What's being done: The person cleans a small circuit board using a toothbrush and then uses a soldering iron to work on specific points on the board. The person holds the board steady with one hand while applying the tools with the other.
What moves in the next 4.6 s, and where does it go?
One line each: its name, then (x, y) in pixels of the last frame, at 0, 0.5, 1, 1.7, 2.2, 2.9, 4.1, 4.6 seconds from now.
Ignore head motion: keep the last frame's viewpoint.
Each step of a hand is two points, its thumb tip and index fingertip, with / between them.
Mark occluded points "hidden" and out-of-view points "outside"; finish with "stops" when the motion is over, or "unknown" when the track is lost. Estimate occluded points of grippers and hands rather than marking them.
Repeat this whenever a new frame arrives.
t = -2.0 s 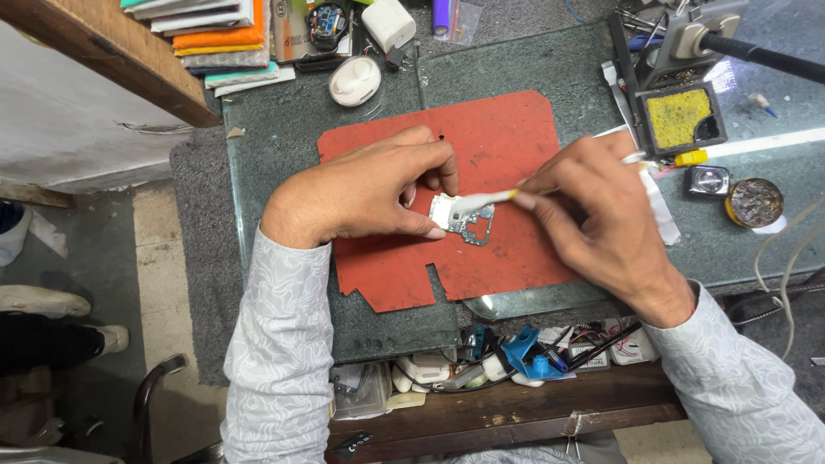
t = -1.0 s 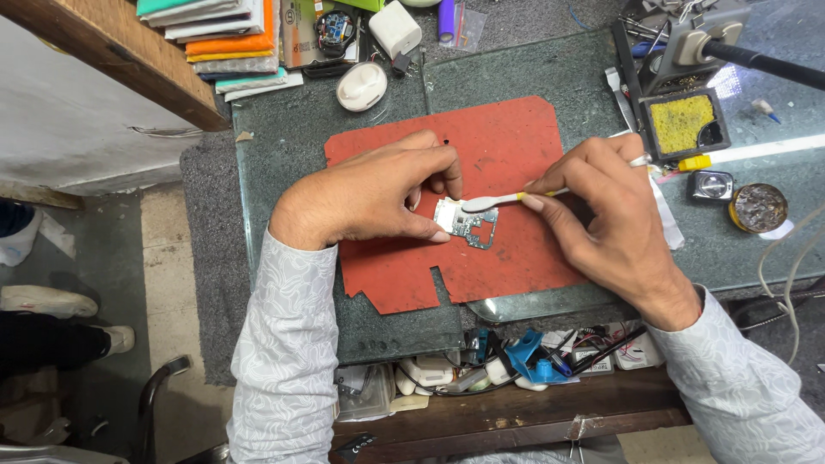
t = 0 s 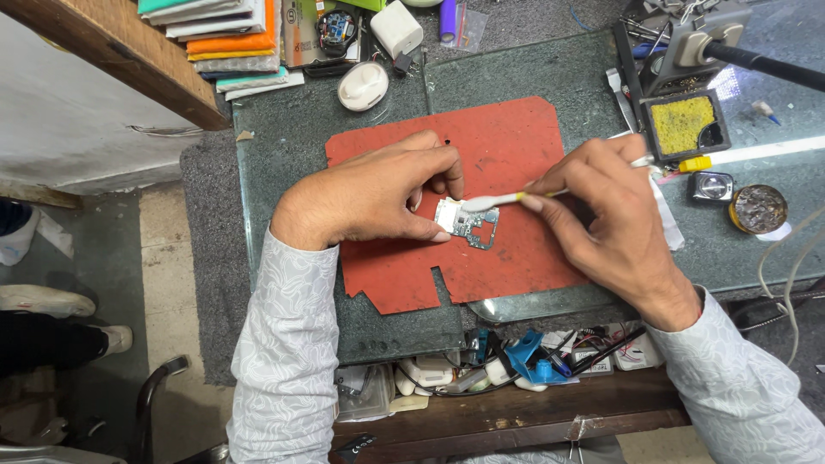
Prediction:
white and yellow toothbrush: (535, 195) (532, 197) (541, 189) (514, 212) (531, 197) (516, 203) (521, 203) (509, 218)
right hand: (526, 213)/(531, 204) (524, 215)/(528, 207) (536, 197)/(541, 189) (517, 223)/(521, 214) (523, 211)/(527, 204) (517, 213)/(512, 206) (528, 212)/(522, 207) (516, 218)/(519, 211)

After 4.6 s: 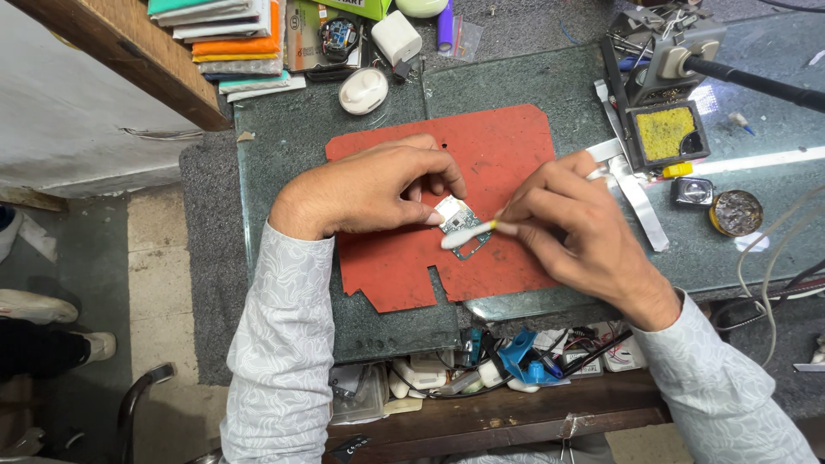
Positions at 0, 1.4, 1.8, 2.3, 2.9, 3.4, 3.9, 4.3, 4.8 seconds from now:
white and yellow toothbrush: (508, 218) (525, 198) (522, 203) (517, 209) (522, 202) (512, 216) (523, 205) (511, 214) (526, 204)

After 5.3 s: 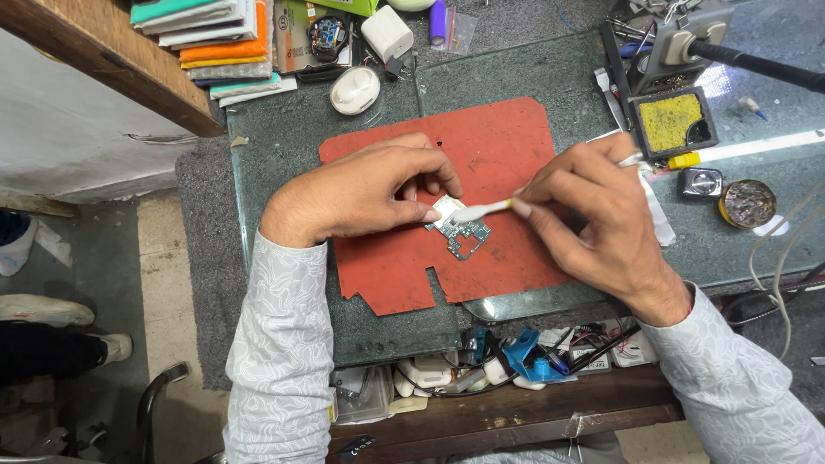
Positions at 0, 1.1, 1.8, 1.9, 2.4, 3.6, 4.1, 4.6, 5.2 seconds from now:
white and yellow toothbrush: (523, 198) (526, 195) (506, 214) (520, 197) (516, 204) (523, 198) (511, 210) stops

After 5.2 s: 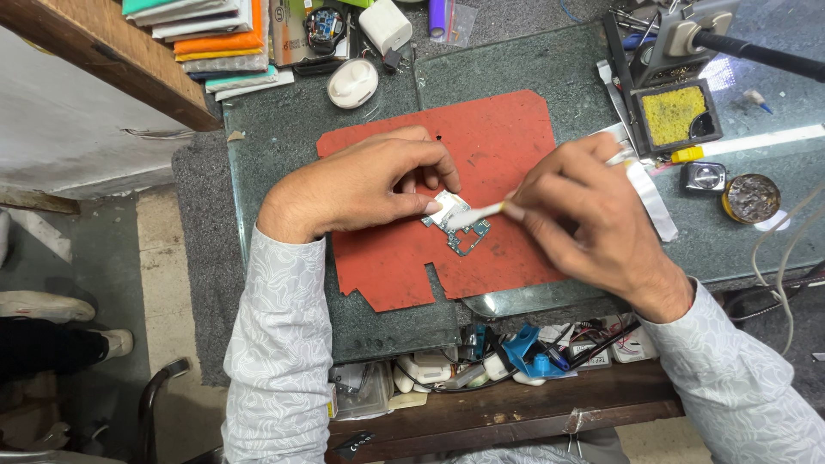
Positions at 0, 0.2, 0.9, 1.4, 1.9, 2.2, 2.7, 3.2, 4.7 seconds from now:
white and yellow toothbrush: (518, 201) (518, 201) (514, 206) (515, 210) (576, 149) stops
thin white cable: (780, 281) (780, 281) (780, 281) (780, 281) (780, 281) (780, 281) (816, 228) outside hidden
left hand: (435, 205)/(446, 187) (436, 205)/(448, 187) (441, 203)/(449, 187) (443, 208)/(449, 189) (441, 228)/(455, 183) (446, 231)/(439, 185) (450, 240)/(437, 197) stops
right hand: (513, 213)/(522, 207) (519, 213)/(522, 206) (524, 211)/(523, 209) (523, 207)/(526, 206) (554, 155)/(559, 150) (572, 141)/(594, 121) outside/(798, 284) (762, 229)/(821, 217) (714, 295)/(752, 252)

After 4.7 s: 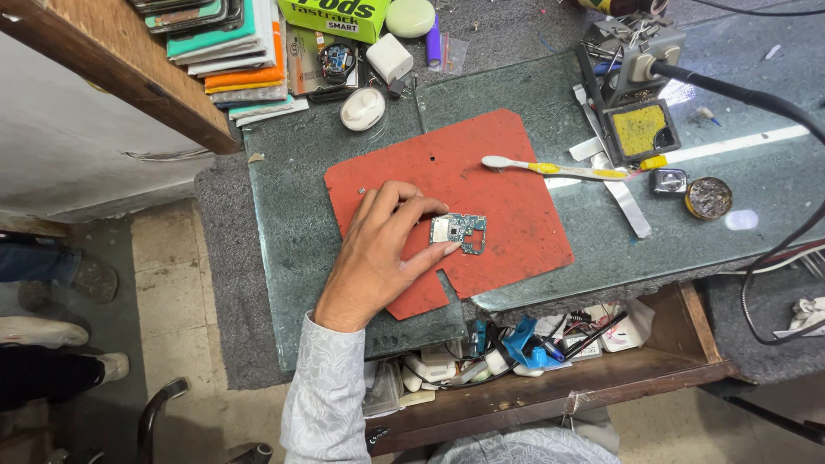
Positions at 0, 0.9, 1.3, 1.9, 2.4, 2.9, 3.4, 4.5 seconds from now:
black soldering iron: (692, 79) (692, 79) (693, 77) (745, 218) (677, 214) (686, 228) (695, 202) (742, 212)
right hand: (687, 292)/(715, 252) (665, 212)/(751, 160) (705, 92)/(702, 88) (735, 187)/(716, 173) (660, 192)/(661, 171) (669, 199)/(669, 183) (699, 179)/(689, 185) (776, 213)/(736, 205)

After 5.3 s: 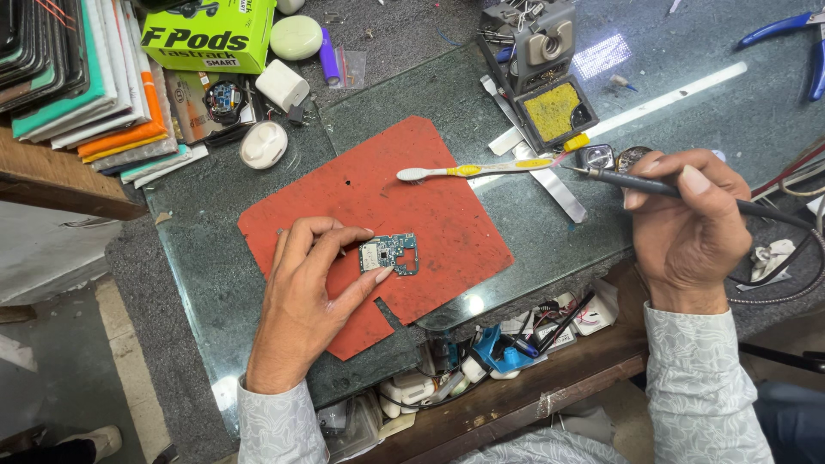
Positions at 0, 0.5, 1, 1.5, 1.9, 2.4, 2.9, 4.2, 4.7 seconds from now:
black soldering iron: (664, 189) (625, 169) (620, 176) (570, 250) (489, 258) (491, 286) (488, 296) stops
left hand: (386, 278)/(366, 240) (385, 279)/(364, 242) (383, 279)/(361, 238) (378, 284)/(363, 241) (372, 282)/(361, 236) (381, 288)/(357, 248) (386, 293)/(360, 251) (386, 296)/(369, 255) (385, 297)/(370, 257)
right hand: (692, 187)/(653, 181) (623, 148)/(602, 142) (626, 154)/(602, 150) (520, 216)/(516, 203) (443, 247)/(429, 236) (430, 276)/(429, 260) (427, 286)/(426, 269) (423, 287)/(420, 271) (423, 287)/(420, 272)

